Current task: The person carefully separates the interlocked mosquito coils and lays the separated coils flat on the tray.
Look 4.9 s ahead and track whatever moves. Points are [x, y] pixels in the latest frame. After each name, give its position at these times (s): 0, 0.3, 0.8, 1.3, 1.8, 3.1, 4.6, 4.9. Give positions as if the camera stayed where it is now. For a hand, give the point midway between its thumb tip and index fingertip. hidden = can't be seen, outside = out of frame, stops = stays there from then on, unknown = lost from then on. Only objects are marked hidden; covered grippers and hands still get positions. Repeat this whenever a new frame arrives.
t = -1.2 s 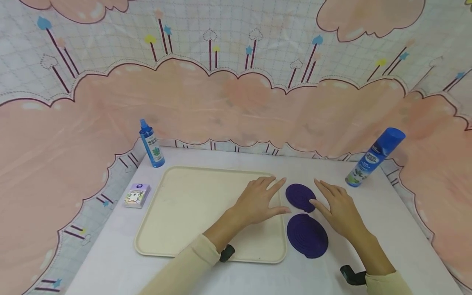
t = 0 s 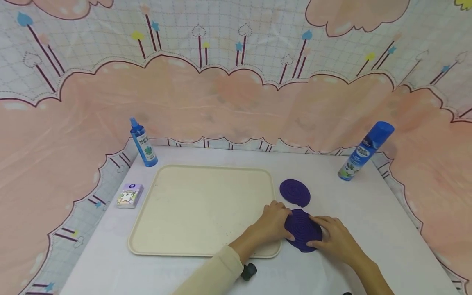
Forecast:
purple spiral mosquito coil: [303, 230] [303, 230] [303, 229] [303, 229] [303, 229] [277, 178] [237, 165] [238, 165]
purple spiral mosquito coil: [303, 230] [303, 230] [303, 229] [303, 229] [303, 229] [277, 178] [237, 165] [238, 165]
left hand: [287, 227] [287, 227] [287, 228] [287, 229] [288, 227] [260, 177] [218, 167] [219, 167]
right hand: [303, 229] [304, 230] [305, 228] [303, 228] [304, 229] [282, 176] [249, 167] [250, 168]

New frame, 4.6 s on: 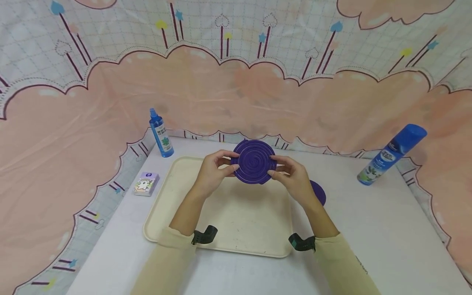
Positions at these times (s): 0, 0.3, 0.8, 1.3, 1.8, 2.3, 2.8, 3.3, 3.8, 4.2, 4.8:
purple spiral mosquito coil: [254, 161] [255, 161] [255, 162] [255, 163] [256, 163] [256, 164] [256, 167] stops
purple spiral mosquito coil: [254, 161] [255, 161] [255, 162] [255, 163] [256, 163] [256, 164] [257, 167] stops

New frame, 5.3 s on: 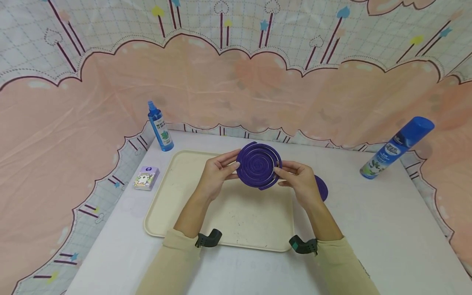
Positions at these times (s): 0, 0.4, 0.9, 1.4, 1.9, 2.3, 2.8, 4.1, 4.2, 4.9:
purple spiral mosquito coil: [259, 166] [259, 166] [259, 167] [258, 167] [257, 168] [256, 168] [255, 170] [252, 184] [252, 184] [238, 172]
purple spiral mosquito coil: [260, 166] [261, 166] [261, 167] [259, 167] [258, 168] [257, 168] [256, 170] [260, 175] [260, 174] [268, 170]
left hand: [235, 157] [234, 157] [234, 157] [236, 160] [235, 160] [234, 160] [234, 161] [238, 165] [238, 165] [219, 160]

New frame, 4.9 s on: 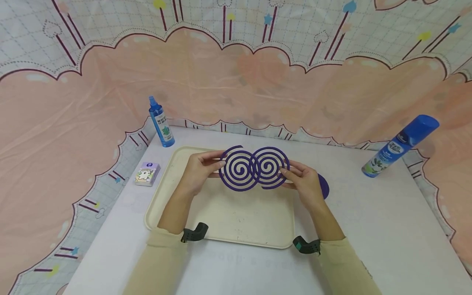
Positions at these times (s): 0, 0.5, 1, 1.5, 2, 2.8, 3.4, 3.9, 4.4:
purple spiral mosquito coil: [240, 169] [215, 158] [202, 159] [205, 164] [208, 168] stops
purple spiral mosquito coil: [270, 168] [271, 165] [267, 166] [259, 168] [258, 171] stops
left hand: [220, 157] [194, 150] [185, 152] [188, 159] [192, 168] stops
right hand: [278, 165] [279, 161] [273, 162] [264, 166] [262, 173] [262, 173] [260, 175] stops

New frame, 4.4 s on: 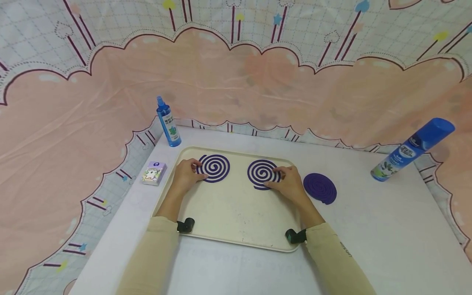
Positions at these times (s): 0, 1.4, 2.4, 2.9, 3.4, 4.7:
purple spiral mosquito coil: [263, 175] [275, 173] stops
interlocked purple mosquito coil pair: [320, 188] [320, 188] [327, 186] [326, 185] [326, 187] [316, 170]
left hand: [198, 170] [271, 171] [308, 185] [307, 187] [307, 187] [295, 172]
right hand: [265, 177] [324, 183] [325, 191] [323, 190] [324, 191] [315, 174]

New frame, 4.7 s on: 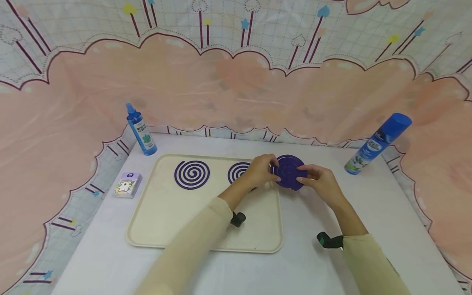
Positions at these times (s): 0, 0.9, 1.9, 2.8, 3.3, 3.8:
interlocked purple mosquito coil pair: [289, 172] [257, 159] [236, 161] [239, 171] stops
left hand: [274, 173] [241, 161] [220, 164] [222, 169] stops
right hand: [292, 173] [263, 159] [245, 164] [247, 164] [248, 168] [249, 169]

